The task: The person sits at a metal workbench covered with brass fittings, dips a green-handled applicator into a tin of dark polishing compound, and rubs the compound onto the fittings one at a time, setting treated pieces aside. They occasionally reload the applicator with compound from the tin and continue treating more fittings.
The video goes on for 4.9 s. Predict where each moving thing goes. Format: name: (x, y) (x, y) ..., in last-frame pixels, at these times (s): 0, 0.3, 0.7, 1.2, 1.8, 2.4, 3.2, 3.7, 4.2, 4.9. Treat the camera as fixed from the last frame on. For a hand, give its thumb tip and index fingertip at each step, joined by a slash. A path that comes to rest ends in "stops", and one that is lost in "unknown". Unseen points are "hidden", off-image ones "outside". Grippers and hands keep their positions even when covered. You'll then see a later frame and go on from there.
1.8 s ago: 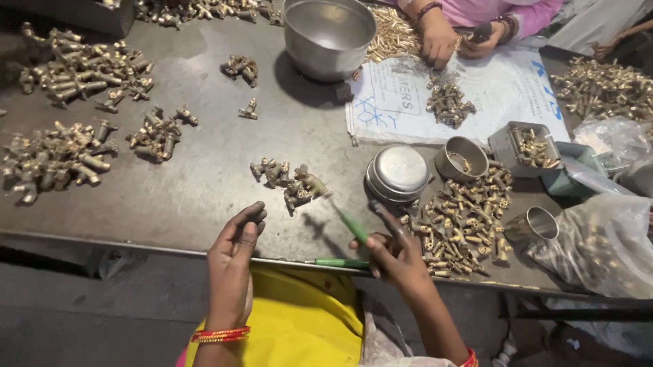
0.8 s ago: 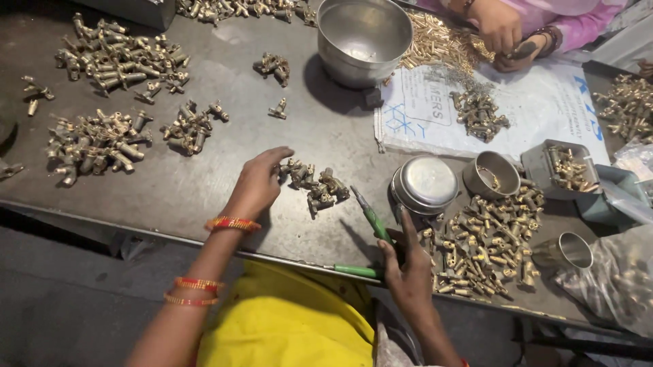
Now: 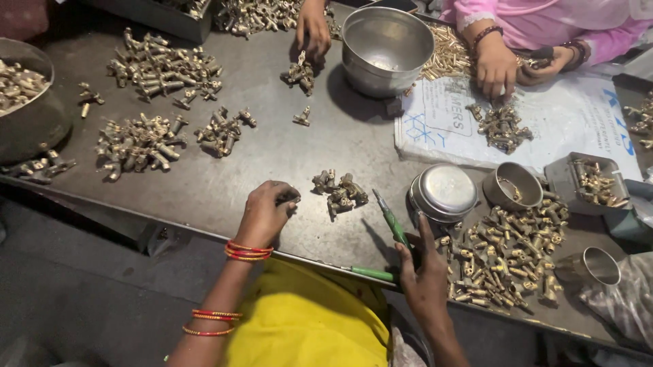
green-handled applicator: (395, 226) (395, 224) (352, 261) (359, 272) (363, 275) (361, 276) (353, 349) (342, 360) (349, 281) (353, 271)
brass fitting: (290, 201) (296, 215) (298, 222) (314, 230) (298, 228) (326, 252) (353, 290) (352, 292) (321, 249) (320, 228)
left hand: (292, 204)/(293, 194) (288, 206)/(295, 200) (287, 212)/(298, 203) (317, 232)/(311, 210) (300, 223)/(294, 193) (350, 246)/(353, 234) (377, 283)/(384, 287) (376, 290)/(379, 295) (347, 237)/(341, 239) (320, 210)/(325, 206)
right hand: (401, 247)/(424, 211) (401, 246)/(425, 213) (366, 283)/(382, 239) (370, 292)/(387, 243) (380, 289)/(391, 250) (375, 297)/(386, 246) (367, 278)/(392, 236) (364, 266)/(360, 238) (359, 302)/(372, 254) (367, 296)/(393, 249)

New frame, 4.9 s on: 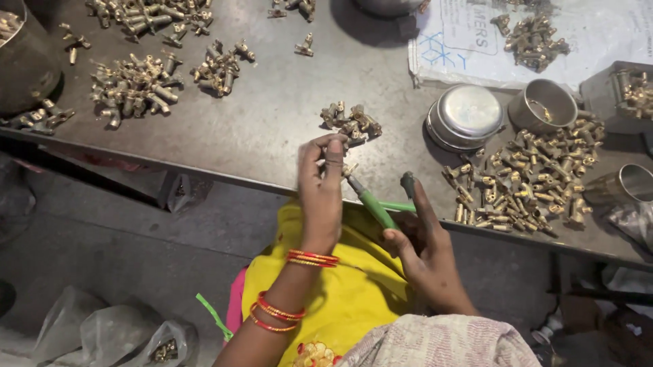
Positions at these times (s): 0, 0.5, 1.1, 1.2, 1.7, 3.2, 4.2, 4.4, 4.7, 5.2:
green-handled applicator: (375, 209) (387, 199) (394, 225) (391, 221) (385, 225) (372, 203) (381, 203) (372, 202) (367, 230) (382, 266)
brass fitting: (338, 163) (349, 158) (288, 123) (304, 131) (347, 190) hidden hidden hidden hidden hidden
brass fitting: hidden hidden hidden hidden hidden (331, 148) (323, 173) (336, 185) hidden hidden
left hand: (336, 144)/(341, 141) (348, 154)/(350, 134) (284, 123)/(278, 98) (300, 131)/(297, 105) (340, 180)/(350, 167) (329, 151)/(339, 144) (328, 169)/(336, 155) (358, 177)/(363, 164) (360, 171)/(367, 167) (390, 199)/(395, 201)
right hand: (391, 233)/(418, 183) (403, 227)/(418, 178) (417, 234)/(396, 205) (419, 231)/(409, 195) (404, 248)/(406, 201) (390, 220)/(396, 177) (394, 225)/(417, 175) (387, 228)/(406, 177) (390, 234)/(392, 171) (402, 223)/(407, 162)

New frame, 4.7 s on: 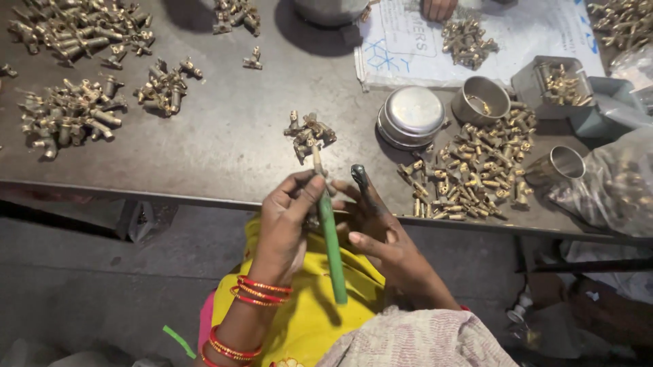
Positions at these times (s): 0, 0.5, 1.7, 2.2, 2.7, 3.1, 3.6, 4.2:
green-handled applicator: (330, 236) (346, 270) (335, 288) (333, 277) (334, 244) (333, 223) (327, 220) (324, 232)
brass fitting: hidden hidden hidden hidden hidden (300, 202) (284, 188) (275, 197)
left hand: (316, 181)/(324, 176) (348, 205)/(354, 206) (344, 210)/(354, 216) (341, 212)/(347, 216) (320, 189)/(323, 188) (317, 186)/(315, 190) (264, 167)/(285, 165) (248, 169)/(268, 164)
right hand: (351, 238)/(348, 177) (363, 226)/(358, 168) (329, 213)/(326, 169) (367, 198)/(349, 142) (349, 235)/(347, 192) (342, 240)/(354, 184) (340, 242)/(360, 181) (340, 252)/(352, 193)

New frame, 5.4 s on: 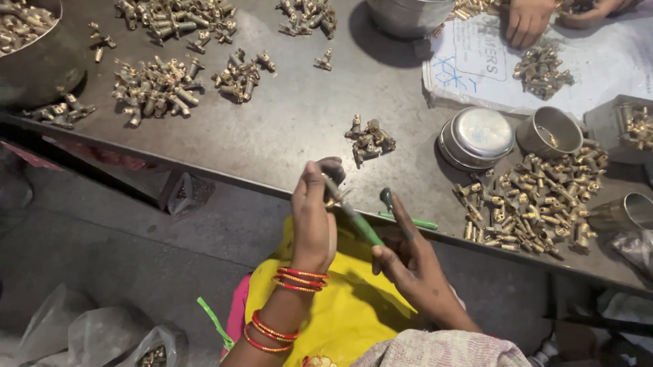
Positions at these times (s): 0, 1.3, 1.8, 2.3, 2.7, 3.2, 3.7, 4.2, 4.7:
green-handled applicator: (364, 227) (392, 247) (383, 234) (382, 234) (370, 240) (450, 193) (401, 210) (387, 221) (385, 225)
brass fitting: (334, 192) (300, 149) (331, 177) (345, 194) (331, 200) (501, 59) stops
left hand: (311, 166)/(337, 166) (302, 141)/(303, 121) (339, 167)/(342, 147) (358, 184)/(362, 163) (345, 190)/(347, 173) (352, 177)/(352, 157) (371, 180)/(374, 162) (364, 167)/(361, 156) (362, 166)/(361, 155)
right hand: (377, 251)/(392, 195) (421, 247)/(394, 232) (401, 252)/(423, 196) (401, 248)/(422, 195) (383, 255)/(396, 206) (468, 196)/(490, 166) (430, 222)/(443, 175) (413, 224)/(425, 171) (410, 218)/(415, 172)

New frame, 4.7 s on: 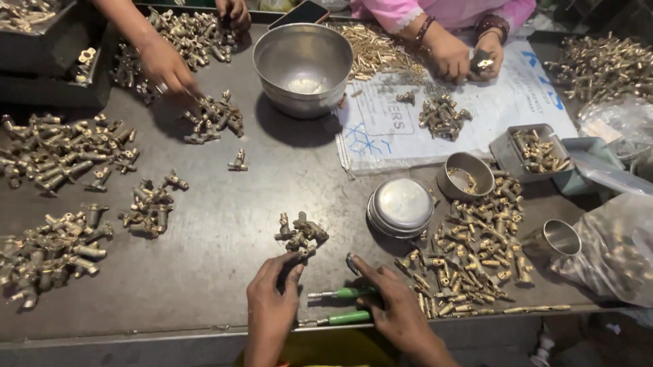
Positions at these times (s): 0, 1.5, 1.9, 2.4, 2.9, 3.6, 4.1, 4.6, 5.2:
round steel compound tin: (401, 207) (410, 200) (403, 200) (406, 195) (348, 218) (310, 223) (302, 223) (307, 226) (315, 228)
left hand: (299, 267)/(294, 255) (431, 228)/(413, 179) (431, 234)/(416, 175) (431, 210)/(396, 159) (310, 209)/(342, 196) (281, 222)/(300, 204) (273, 222)/(287, 206) (285, 222)/(296, 201) (296, 223)/(302, 202)
right hand: (364, 301)/(353, 255) (462, 259)/(495, 231) (457, 260)/(488, 232) (456, 264)/(486, 236) (445, 262)/(482, 231) (360, 289)/(333, 236) (356, 300)/(325, 257) (370, 285)/(328, 265) (383, 280)/(336, 265)

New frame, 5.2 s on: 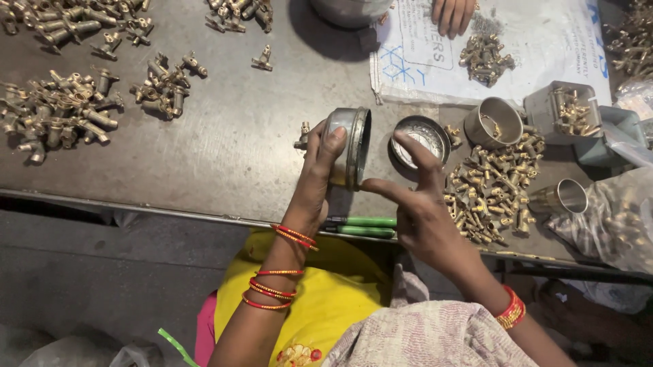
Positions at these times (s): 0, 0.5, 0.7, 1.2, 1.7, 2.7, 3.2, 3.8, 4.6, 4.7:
round steel compound tin: (346, 149) (347, 141) (345, 143) (334, 135) (348, 142) (341, 142) (340, 142) (353, 151) (342, 143) (339, 143)
left hand: (336, 133)/(338, 119) (308, 130)/(335, 117) (311, 129)/(336, 118) (288, 120)/(324, 104) (326, 138)/(334, 106) (326, 146)/(328, 109) (314, 141)/(325, 108) (342, 163)/(341, 110) (343, 158)/(321, 106) (337, 155)/(321, 107)
right hand: (407, 210)/(368, 184) (385, 237)/(376, 161) (360, 235)/(364, 166) (386, 234)/(384, 172) (358, 244)/(353, 183) (354, 248)/(357, 173) (361, 250)/(357, 192) (377, 260)/(349, 189) (414, 272)/(371, 190) (414, 268)/(377, 183)

